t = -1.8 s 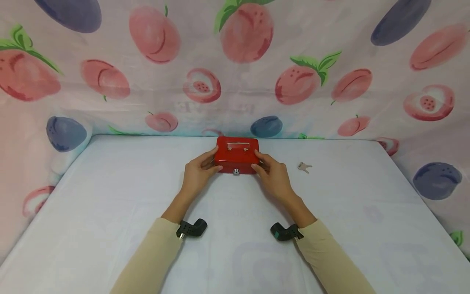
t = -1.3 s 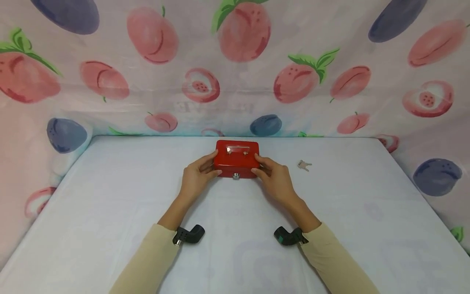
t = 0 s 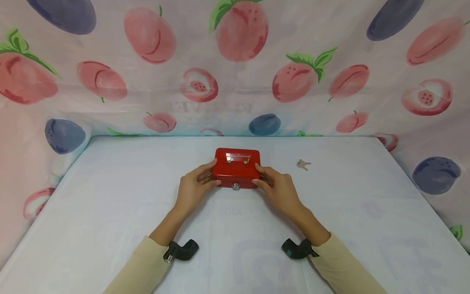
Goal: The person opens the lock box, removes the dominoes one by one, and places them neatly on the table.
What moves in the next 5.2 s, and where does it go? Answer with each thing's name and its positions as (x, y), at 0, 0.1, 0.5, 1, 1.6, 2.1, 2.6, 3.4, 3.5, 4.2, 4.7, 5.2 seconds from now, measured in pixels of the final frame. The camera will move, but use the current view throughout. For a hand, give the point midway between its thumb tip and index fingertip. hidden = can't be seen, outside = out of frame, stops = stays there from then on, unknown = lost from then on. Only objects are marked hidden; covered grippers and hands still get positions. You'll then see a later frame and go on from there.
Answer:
red metal lock box: (236, 168) (237, 169) (237, 172) (237, 177) (237, 183) stops
left hand: (219, 171) (219, 172) (220, 176) (219, 180) (218, 188) (218, 192) (215, 193) (220, 188) stops
right hand: (255, 174) (255, 175) (256, 179) (257, 184) (257, 190) (257, 194) (258, 194) (259, 193) (259, 193) (259, 193) (260, 190) (261, 186)

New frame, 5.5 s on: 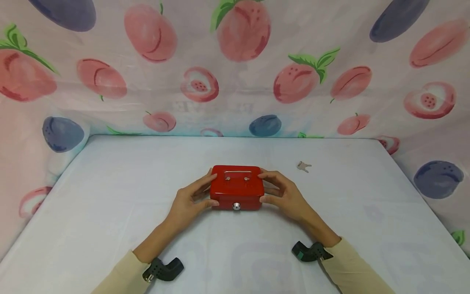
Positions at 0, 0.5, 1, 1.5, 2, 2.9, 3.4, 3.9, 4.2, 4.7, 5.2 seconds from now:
red metal lock box: (237, 188) (236, 186) (236, 186) (236, 185) (238, 184) (239, 182) (240, 182) (238, 180) stops
left hand: (218, 189) (216, 186) (215, 185) (215, 186) (216, 186) (218, 186) (218, 185) (218, 182) (218, 181) stops
right hand: (261, 187) (261, 184) (261, 185) (260, 183) (262, 180) (264, 177) stops

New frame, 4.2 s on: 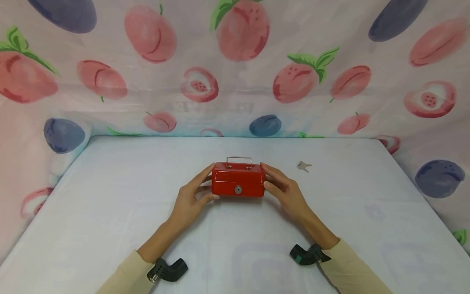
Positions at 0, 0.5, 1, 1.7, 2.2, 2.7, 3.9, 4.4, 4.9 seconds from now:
red metal lock box: (238, 180) (238, 178) (238, 177) (239, 173) (238, 171) stops
left hand: (218, 181) (219, 179) (218, 179) (219, 174) (220, 171) (222, 168) (222, 171) stops
right hand: (264, 174) (264, 175) (264, 175) (264, 174) (264, 171) (262, 169) (263, 171) (277, 161) (307, 156)

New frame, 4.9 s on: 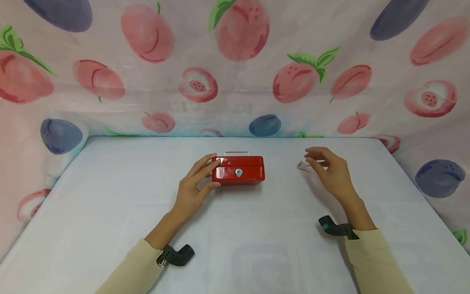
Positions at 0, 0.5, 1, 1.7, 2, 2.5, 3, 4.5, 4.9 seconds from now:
bunch of small silver keys: (303, 166) (302, 166) (300, 168) (301, 169) (301, 168) (300, 168) (299, 166) (296, 160) (294, 158)
right hand: (307, 156) (304, 166) (302, 167) (300, 168) (301, 168) (304, 168) (304, 167) (301, 158) (295, 154)

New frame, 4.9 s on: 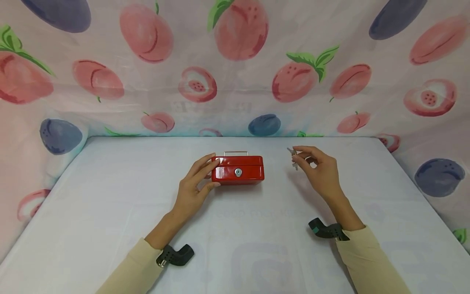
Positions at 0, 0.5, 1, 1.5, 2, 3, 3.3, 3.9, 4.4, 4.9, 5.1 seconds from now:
bunch of small silver keys: (294, 158) (289, 158) (285, 160) (272, 160) (260, 171) (248, 180) (246, 181) (244, 182) stops
right hand: (295, 153) (291, 155) (287, 156) (271, 153) (256, 162) (245, 173) (243, 174) (240, 173) stops

